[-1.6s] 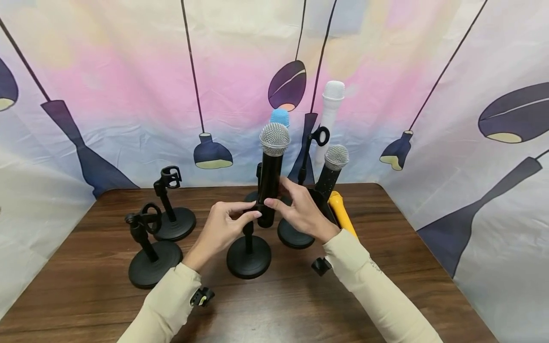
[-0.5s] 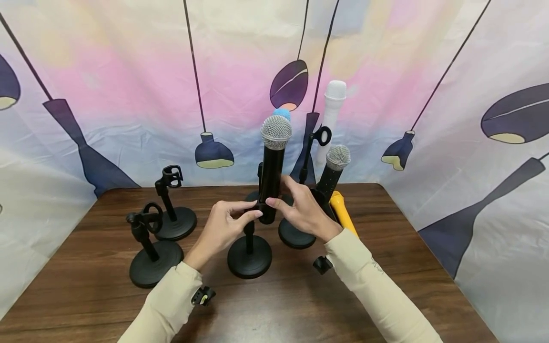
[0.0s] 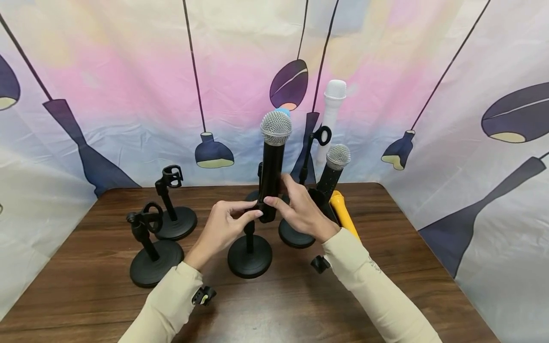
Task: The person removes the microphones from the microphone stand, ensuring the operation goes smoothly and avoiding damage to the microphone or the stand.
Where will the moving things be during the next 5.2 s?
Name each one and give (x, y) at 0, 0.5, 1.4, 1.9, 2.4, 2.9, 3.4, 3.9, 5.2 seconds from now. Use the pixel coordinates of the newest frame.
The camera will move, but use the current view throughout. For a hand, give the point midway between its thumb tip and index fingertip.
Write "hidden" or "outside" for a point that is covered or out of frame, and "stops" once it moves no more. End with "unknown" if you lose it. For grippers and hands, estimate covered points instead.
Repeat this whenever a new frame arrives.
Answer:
black microphone with silver mesh head: (272, 165) (272, 163) (273, 163) (274, 159) (274, 154) (275, 149) (277, 145) (280, 141) (284, 144)
left hand: (254, 207) (255, 208) (254, 208) (254, 208) (254, 208) (255, 208) (254, 208) (254, 208) (247, 227)
right hand: (260, 188) (260, 188) (259, 190) (260, 189) (260, 187) (262, 181) (262, 178) (264, 174) (272, 177)

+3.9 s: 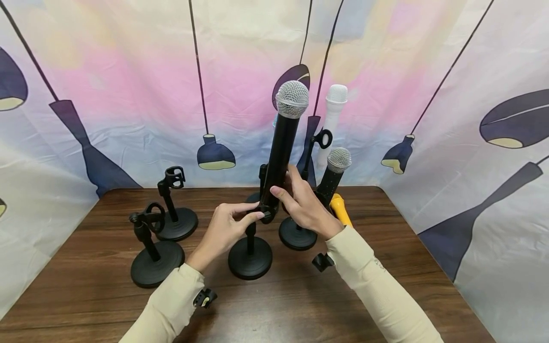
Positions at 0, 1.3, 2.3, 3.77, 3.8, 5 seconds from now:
black microphone with silver mesh head: (282, 143) (289, 147) (318, 164) (371, 182) (370, 181) (373, 207)
black microphone stand with round clip: (250, 241) (250, 240) (240, 227) (226, 202) (226, 202) (223, 196)
left hand: (256, 210) (248, 228) (232, 212) (219, 190) (219, 190) (214, 182)
right hand: (266, 176) (274, 179) (305, 197) (356, 213) (356, 213) (368, 226)

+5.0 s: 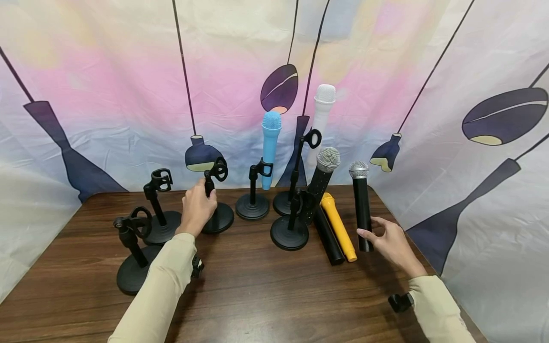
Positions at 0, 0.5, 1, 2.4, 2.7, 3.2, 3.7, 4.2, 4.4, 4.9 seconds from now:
black microphone with silver mesh head: (362, 206) (356, 217) (352, 222) stops
left hand: (203, 184) (202, 183) (202, 182) (202, 189) (203, 199) (226, 222) (237, 221) stops
right hand: (358, 224) (354, 231) (351, 234) (351, 231) (352, 222) (328, 223) (256, 234) (252, 184) (258, 174) (263, 162)

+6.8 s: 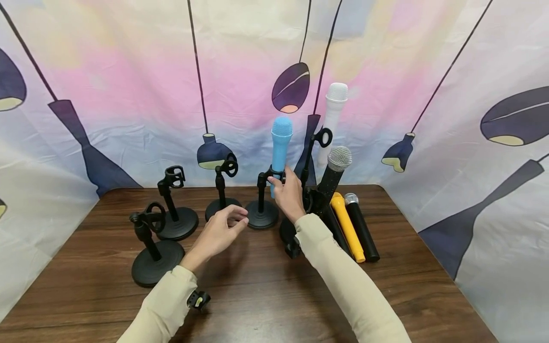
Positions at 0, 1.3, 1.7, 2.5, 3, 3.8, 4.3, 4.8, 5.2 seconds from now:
light blue microphone: (279, 156) (275, 173) (273, 177) (270, 184) (270, 185) (269, 184) (269, 185) (269, 180) (269, 180)
black microphone stand with squared clip: (262, 199) (256, 220) (254, 228) (250, 236) stops
left hand: (241, 218) (244, 199) (250, 199) (251, 210) stops
right hand: (264, 172) (259, 190) (257, 198) (254, 205) (256, 196) (258, 196) (258, 195) (258, 190) (258, 197)

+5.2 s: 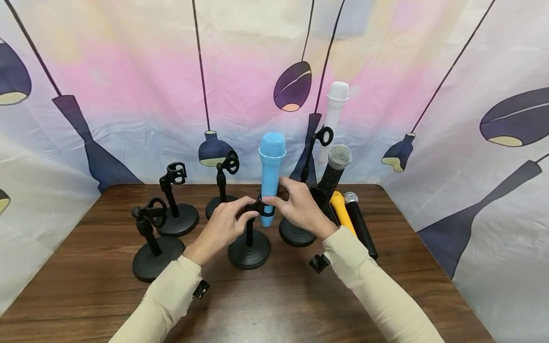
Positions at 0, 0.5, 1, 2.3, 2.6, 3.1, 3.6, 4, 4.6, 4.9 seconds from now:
light blue microphone: (270, 177) (271, 174) (271, 171) (271, 165) (272, 163) (271, 159) (274, 154) (277, 148) (287, 134) (294, 139)
right hand: (258, 195) (259, 194) (258, 195) (260, 191) (260, 189) (258, 184) (262, 174) (264, 169) (272, 158) (279, 162)

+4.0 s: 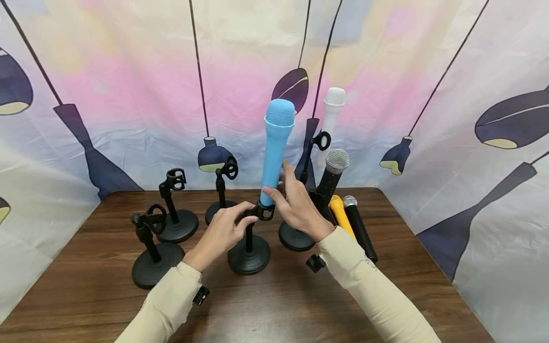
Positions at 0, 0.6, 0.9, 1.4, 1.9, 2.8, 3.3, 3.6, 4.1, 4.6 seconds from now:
light blue microphone: (274, 152) (284, 138) (291, 144) (304, 159) (326, 172) (361, 187) (371, 195) (375, 200) (374, 207) (375, 213)
black microphone stand with squared clip: (249, 238) (249, 239) (249, 239) (249, 238) (249, 238) (250, 238) (250, 237) (248, 237) (239, 237) (230, 237)
left hand: (251, 214) (250, 213) (250, 212) (249, 211) (249, 211) (249, 211) (248, 210) (246, 209) (236, 209) (225, 209)
right hand: (263, 173) (270, 163) (277, 166) (292, 179) (314, 192) (348, 206) (362, 210) (369, 212) (371, 218) (372, 224)

